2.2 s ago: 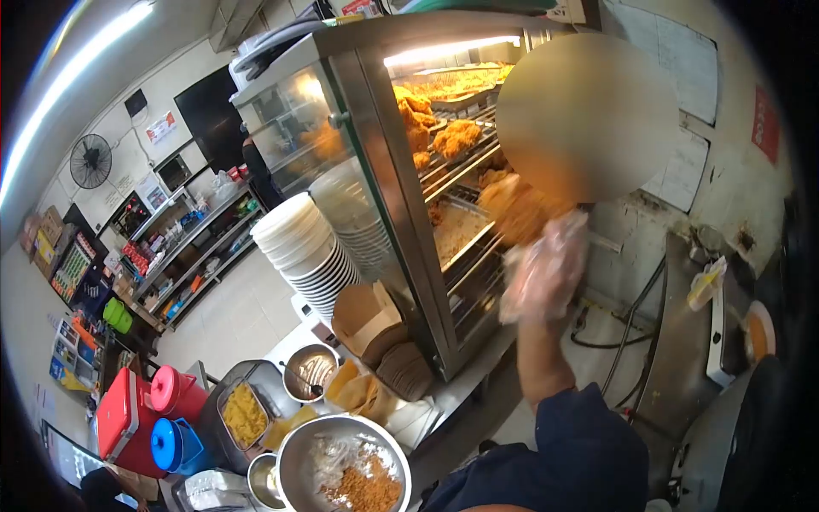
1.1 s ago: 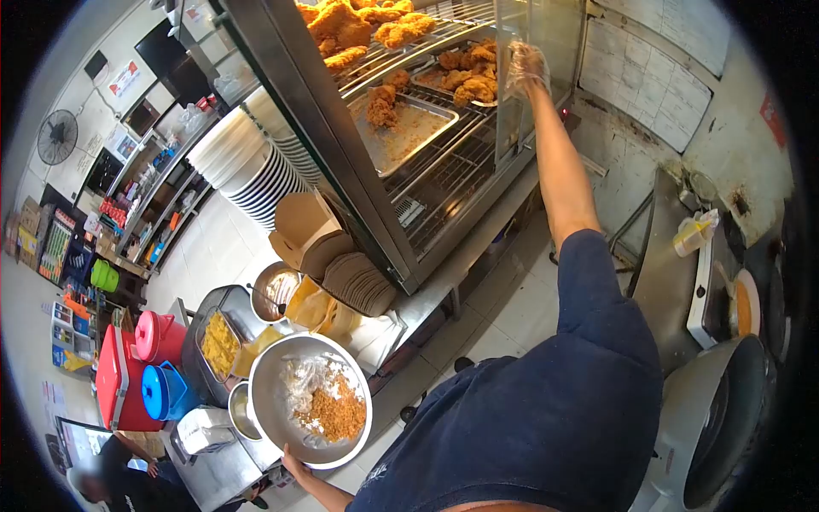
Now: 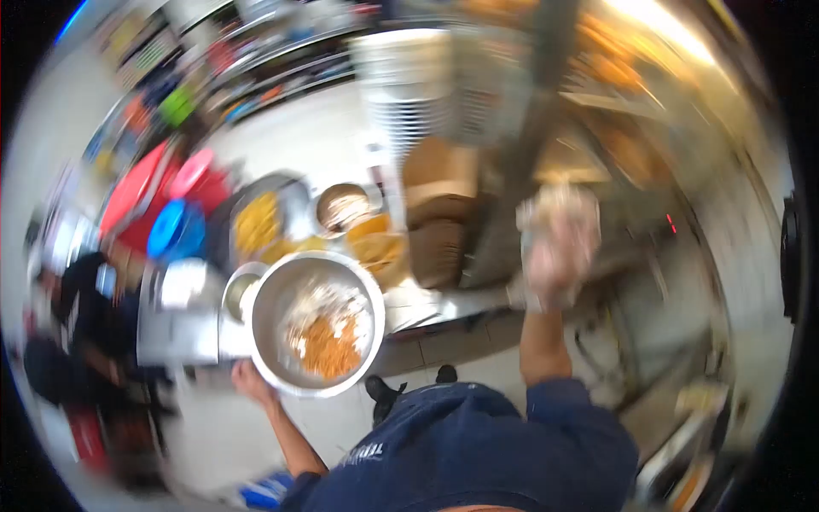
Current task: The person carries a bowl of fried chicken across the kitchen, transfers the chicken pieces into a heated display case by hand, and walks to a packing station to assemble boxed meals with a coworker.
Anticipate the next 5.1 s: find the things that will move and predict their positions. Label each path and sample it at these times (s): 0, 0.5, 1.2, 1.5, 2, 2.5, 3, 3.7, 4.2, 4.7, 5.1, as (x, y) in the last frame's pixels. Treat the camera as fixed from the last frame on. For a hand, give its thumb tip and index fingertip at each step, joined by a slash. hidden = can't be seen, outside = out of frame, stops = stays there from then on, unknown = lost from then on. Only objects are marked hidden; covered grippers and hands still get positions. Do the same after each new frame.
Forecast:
large steel mixing bowl: (317, 324) (289, 342) (293, 337) (297, 335) (303, 332) (257, 401) (190, 427) (154, 421) (144, 444) (146, 468) outside
left hand: (245, 363)/(247, 362) (304, 380)/(313, 373) (298, 334)/(315, 324) (335, 344)/(338, 358) (284, 401)/(289, 404) (242, 486)/(247, 480) (217, 490)/(220, 488) (196, 449)/(199, 446) (185, 465)/(187, 460) (207, 496)/(211, 498) (223, 508)/(224, 506)
right hand: (545, 219)/(545, 201) (311, 330)/(320, 336) (318, 347)/(317, 345) (363, 339)/(368, 322) (364, 342)/(365, 343) (309, 389)/(312, 388) (214, 417)/(216, 415) (161, 408)/(165, 408) (146, 431)/(149, 431) (142, 453)/(144, 453) (157, 502)/(159, 501)

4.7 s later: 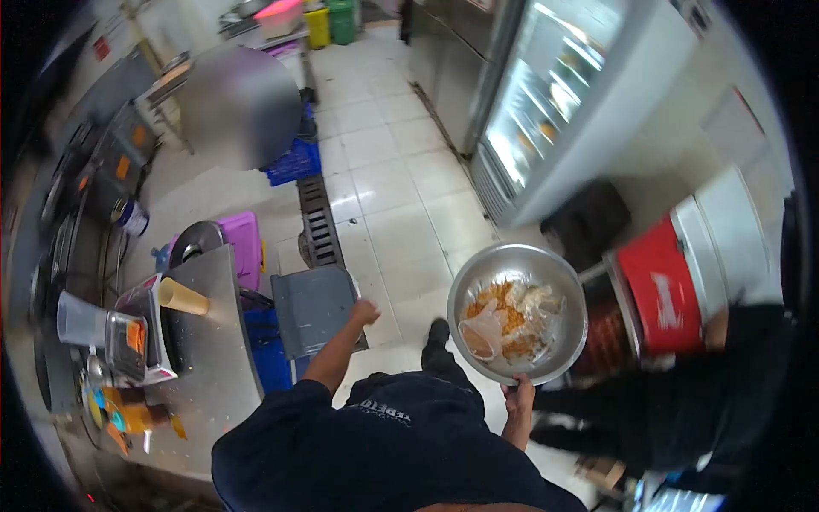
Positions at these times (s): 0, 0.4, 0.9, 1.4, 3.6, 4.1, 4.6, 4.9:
large steel mixing bowl: (517, 315) (442, 166) (296, 110) (227, 100) (105, 118) (99, 135) stops
left hand: (375, 318)/(368, 313) (327, 323)/(331, 325) (301, 258)/(301, 261) (253, 213)/(257, 216) (108, 184)/(110, 182) (121, 164)/(123, 165) (121, 161)/(123, 162) (113, 164)/(115, 164)
right hand: (516, 375)/(515, 371) (480, 209)/(479, 209) (337, 125)/(338, 126) (258, 99)/(258, 103) (111, 117)/(111, 118) (106, 131)/(107, 132) (102, 131)/(102, 132) (92, 141)/(93, 144)

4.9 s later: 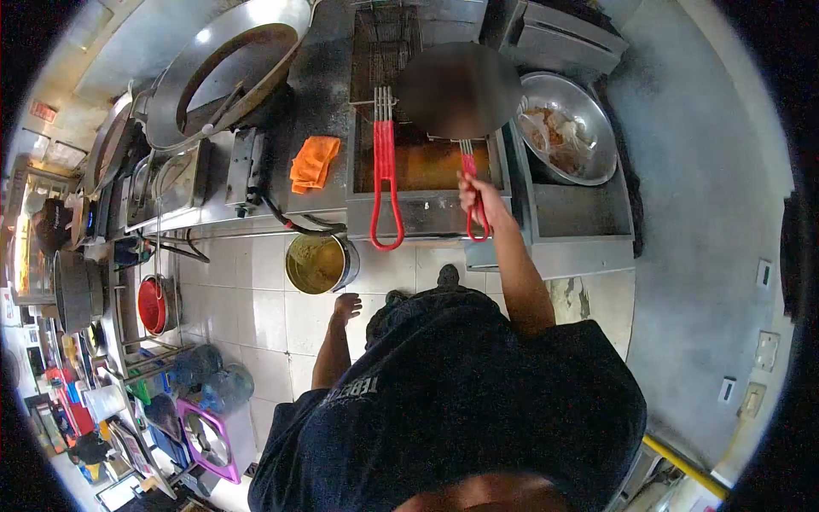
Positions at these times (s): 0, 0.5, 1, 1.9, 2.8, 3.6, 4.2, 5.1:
red-handled fryer basket: (458, 115) (469, 89) (465, 93) (471, 100) (447, 109) hidden hidden hidden
left hand: (352, 294)/(358, 294) (374, 313)/(377, 314) (368, 288)/(370, 285) (382, 280)/(385, 281) (379, 332)/(375, 332) (248, 451)/(237, 431) outside outside
right hand: (473, 174)/(460, 177) (471, 216)/(475, 194) (470, 207)/(474, 186) (469, 193)/(467, 196) (413, 308)/(407, 304) (260, 481)/(247, 477) (233, 471)/(235, 468) outside

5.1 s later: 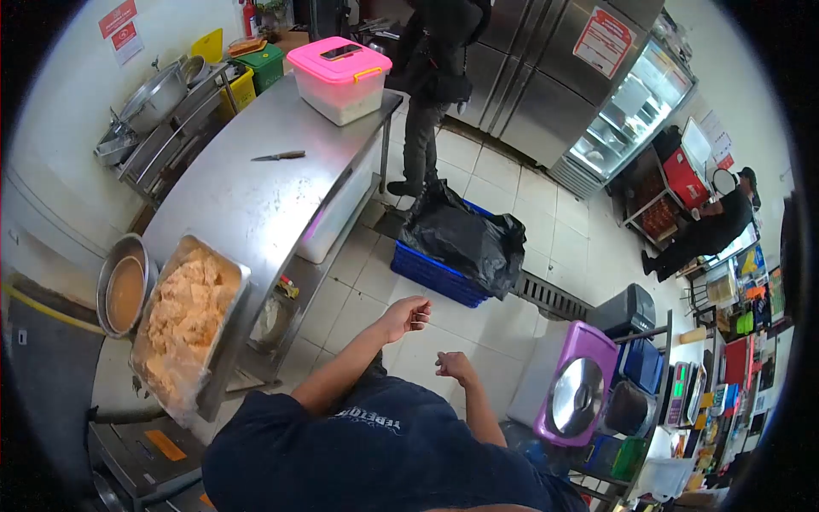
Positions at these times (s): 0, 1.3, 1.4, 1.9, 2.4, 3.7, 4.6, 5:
left hand: (423, 301)/(428, 307) (447, 257)/(433, 241) (459, 244)/(444, 236) (494, 259)/(483, 245) (476, 236)/(456, 221) (587, 217)/(586, 222) (580, 236)/(578, 240) (597, 143)/(591, 145)
right hand: (439, 360)/(437, 364) (456, 255)/(449, 232) (474, 259)/(469, 238) (516, 276)/(516, 256) (574, 292)/(575, 280) (594, 286)/(592, 291) (632, 269)/(629, 269) (638, 190)/(634, 190)

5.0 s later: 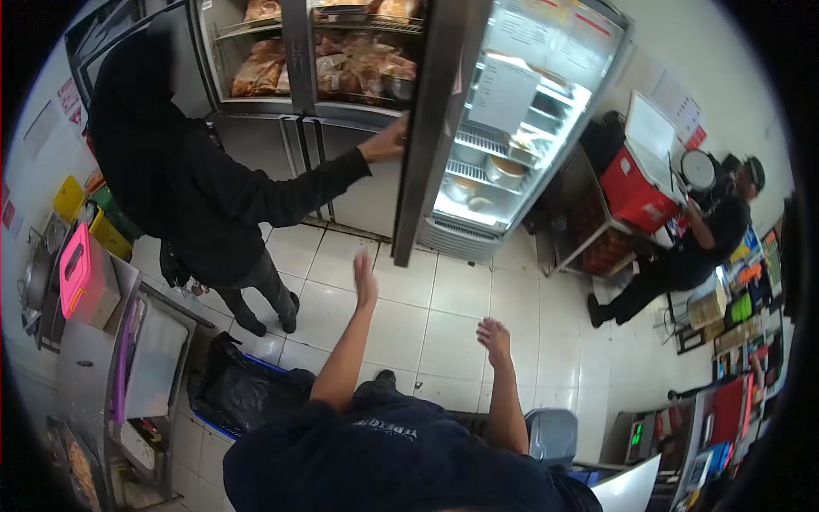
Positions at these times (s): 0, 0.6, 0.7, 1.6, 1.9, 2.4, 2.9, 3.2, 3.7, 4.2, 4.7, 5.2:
steel refrigerator door: (431, 122) (561, 93) (567, 94) (533, 86) stops
left hand: (367, 262)/(369, 260) (478, 252)/(469, 237) (434, 275)/(425, 270) (365, 415)/(365, 413) (313, 475)/(311, 473) (288, 510)/(289, 509) outside outside outside outside outside outside
right hand: (491, 323)/(485, 321) (574, 176)/(592, 178) (582, 173)/(605, 175) (483, 429)/(491, 423) (469, 482)/(476, 473) outside outside outside outside outside outside outside

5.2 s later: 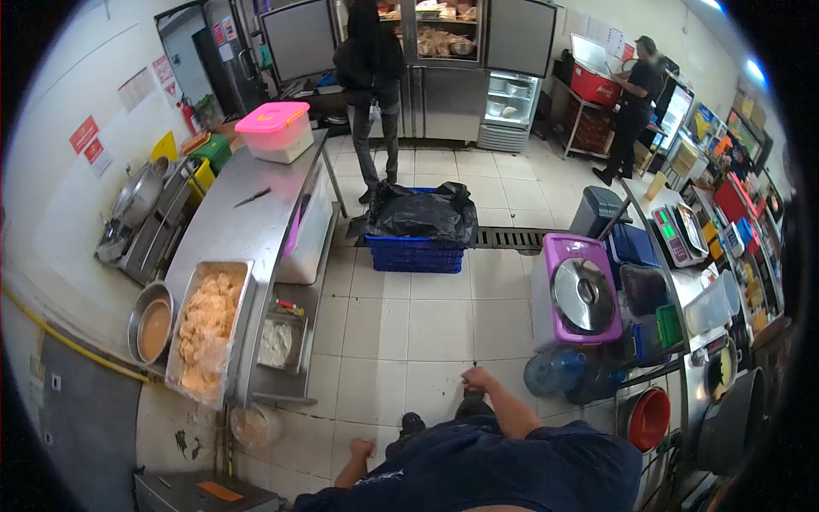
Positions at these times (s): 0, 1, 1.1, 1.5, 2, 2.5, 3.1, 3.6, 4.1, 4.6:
left hand: (373, 439)/(372, 446) (462, 282)/(454, 287) (460, 280)/(454, 285) (453, 283)/(452, 286) (480, 190)/(480, 192) (505, 181)/(504, 183) (543, 59)/(556, 64) (507, 127)/(506, 129) (544, 131)/(543, 133) (532, 124)/(532, 128)
right hand: (461, 377)/(461, 381) (538, 299)/(532, 302) (538, 288)/(532, 291) (540, 252)/(536, 256) (555, 236)/(554, 236) (559, 231)/(556, 233) (550, 77)/(551, 73) (628, 125)/(634, 128) (660, 100)/(664, 105) (633, 101)/(636, 107)

